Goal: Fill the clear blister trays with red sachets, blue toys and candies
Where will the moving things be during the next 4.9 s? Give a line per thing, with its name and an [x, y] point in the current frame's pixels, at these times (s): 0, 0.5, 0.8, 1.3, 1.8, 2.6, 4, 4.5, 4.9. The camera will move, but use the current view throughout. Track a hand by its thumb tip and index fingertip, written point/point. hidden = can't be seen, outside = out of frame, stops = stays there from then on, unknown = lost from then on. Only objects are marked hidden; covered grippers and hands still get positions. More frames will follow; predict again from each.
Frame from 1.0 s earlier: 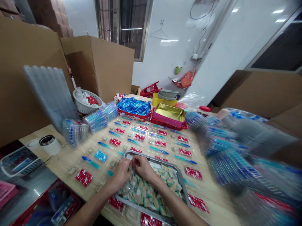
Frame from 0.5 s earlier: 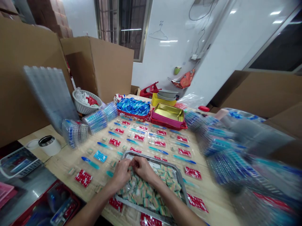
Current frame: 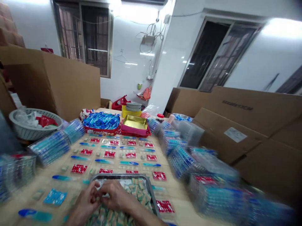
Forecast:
metal tray of candies: [122, 204] [122, 204] [122, 204] [122, 204] [122, 204] [118, 209] [61, 197] [60, 201] [59, 200]
small tan and green candy: [98, 192] [146, 151] [148, 155] [128, 158] [121, 165] hidden hidden [117, 166] [121, 172]
left hand: [100, 200]/[101, 188] [102, 195]/[100, 187] [101, 197]/[99, 190] [102, 201]/[102, 195] [94, 201]/[94, 197] [82, 206]/[85, 198] outside outside outside
right hand: [102, 200]/[97, 201] [145, 152]/[145, 153] [150, 158]/[150, 158] [128, 162]/[128, 162] [122, 168]/[123, 166] [149, 196]/[151, 195] [88, 158]/[90, 158] [118, 167]/[120, 166] [122, 172]/[122, 172]

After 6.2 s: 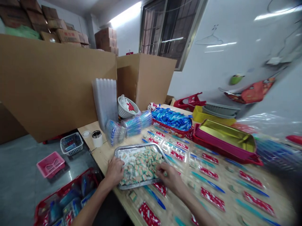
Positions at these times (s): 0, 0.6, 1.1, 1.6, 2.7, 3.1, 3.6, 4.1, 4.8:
small tan and green candy: hidden hidden [130, 161] [130, 158] [130, 151] [130, 150] [129, 149] [129, 149] [135, 153]
left hand: [122, 168]/[124, 167] [124, 169]/[127, 168] [126, 162]/[126, 162] [128, 162]/[129, 158] [126, 154]/[131, 151] [126, 154]/[130, 151] [126, 154]/[130, 151] [125, 154]/[130, 150] [130, 155]/[130, 148]
right hand: [159, 172]/[156, 173] [140, 173]/[135, 173] [136, 168]/[135, 164] [131, 161]/[132, 159] [133, 153]/[129, 152] [134, 152]/[130, 148] [133, 152]/[129, 149] [133, 152]/[129, 149] [136, 156]/[134, 154]

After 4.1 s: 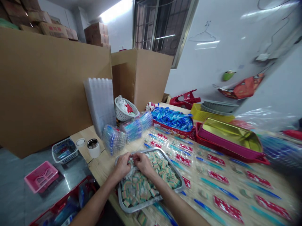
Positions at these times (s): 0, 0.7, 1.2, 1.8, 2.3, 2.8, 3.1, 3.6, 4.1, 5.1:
small tan and green candy: [131, 159] [139, 165] [206, 220] outside [201, 225] [199, 225] stops
small tan and green candy: hidden hidden hidden hidden hidden hidden hidden hidden [135, 172] [128, 169]
left hand: [127, 165]/[132, 160] [132, 167]/[131, 157] [135, 172]/[133, 165] [133, 174]/[131, 166] [128, 170]/[128, 165] [127, 182]/[129, 179] [125, 183]/[128, 181] [126, 178]/[128, 180] [130, 174]/[131, 173] [125, 171]/[129, 167]
right hand: [136, 162]/[131, 159] [140, 168]/[137, 165] [208, 221]/[207, 219] outside outside [146, 185]/[144, 181] [133, 181]/[134, 172] [139, 175]/[137, 176] [138, 177]/[138, 175] [133, 175]/[128, 169]

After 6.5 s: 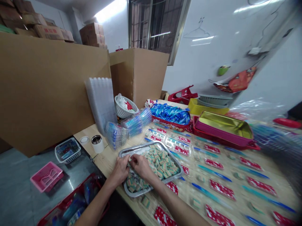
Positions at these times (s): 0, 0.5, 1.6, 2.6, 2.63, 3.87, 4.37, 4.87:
metal tray of candies: [151, 168] [151, 168] [151, 168] [151, 170] [151, 170] [158, 170] stops
small tan and green candy: [130, 159] [129, 159] [193, 208] outside outside hidden hidden hidden
left hand: [126, 167]/[133, 159] [127, 167]/[133, 157] [138, 169]/[136, 162] [152, 185]/[150, 178] [152, 185]/[150, 178] [153, 147]/[149, 136] [158, 150]/[155, 137] [166, 151]/[157, 139]
right hand: [133, 162]/[130, 162] [134, 161]/[130, 162] [194, 209]/[196, 209] outside outside unknown

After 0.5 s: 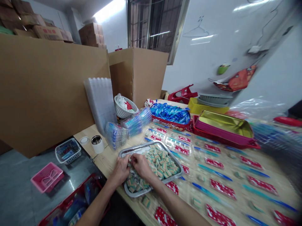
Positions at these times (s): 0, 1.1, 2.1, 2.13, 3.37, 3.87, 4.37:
metal tray of candies: [151, 168] [151, 168] [152, 170] [151, 170] [159, 170] stops
small tan and green candy: [130, 159] [194, 208] outside outside hidden hidden hidden
left hand: [127, 167]/[133, 157] [138, 170]/[136, 162] [153, 185]/[151, 178] [153, 185]/[150, 178] [153, 147]/[150, 136] [159, 150]/[155, 137] [167, 150]/[157, 139]
right hand: [134, 161]/[130, 162] [195, 209]/[197, 209] outside outside unknown

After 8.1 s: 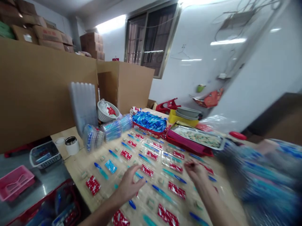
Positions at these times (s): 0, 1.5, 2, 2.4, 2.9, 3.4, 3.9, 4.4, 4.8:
filled clear blister tray: hidden outside outside [205, 224] outside outside outside hidden hidden
filled clear blister tray: [164, 206] [164, 206] [164, 206] [173, 213] outside outside outside hidden hidden
filled clear blister tray: [203, 222] [203, 222] [203, 222] outside outside outside outside hidden hidden
filled clear blister tray: [175, 185] [175, 185] [175, 185] [175, 185] [175, 185] [174, 187] [172, 203] outside hidden
filled clear blister tray: hidden [219, 212] [219, 212] [219, 212] [219, 212] [216, 213] outside outside hidden
left hand: [143, 181]/[142, 169] outside outside outside/[176, 196] outside/[181, 208] [177, 207]/[180, 179] outside/[181, 190] outside/[180, 209] [186, 172]/[178, 153]
right hand: [188, 156]/[193, 163] outside outside outside/[207, 216] outside outside/[205, 194] outside/[226, 225] outside [198, 177]/[204, 167]

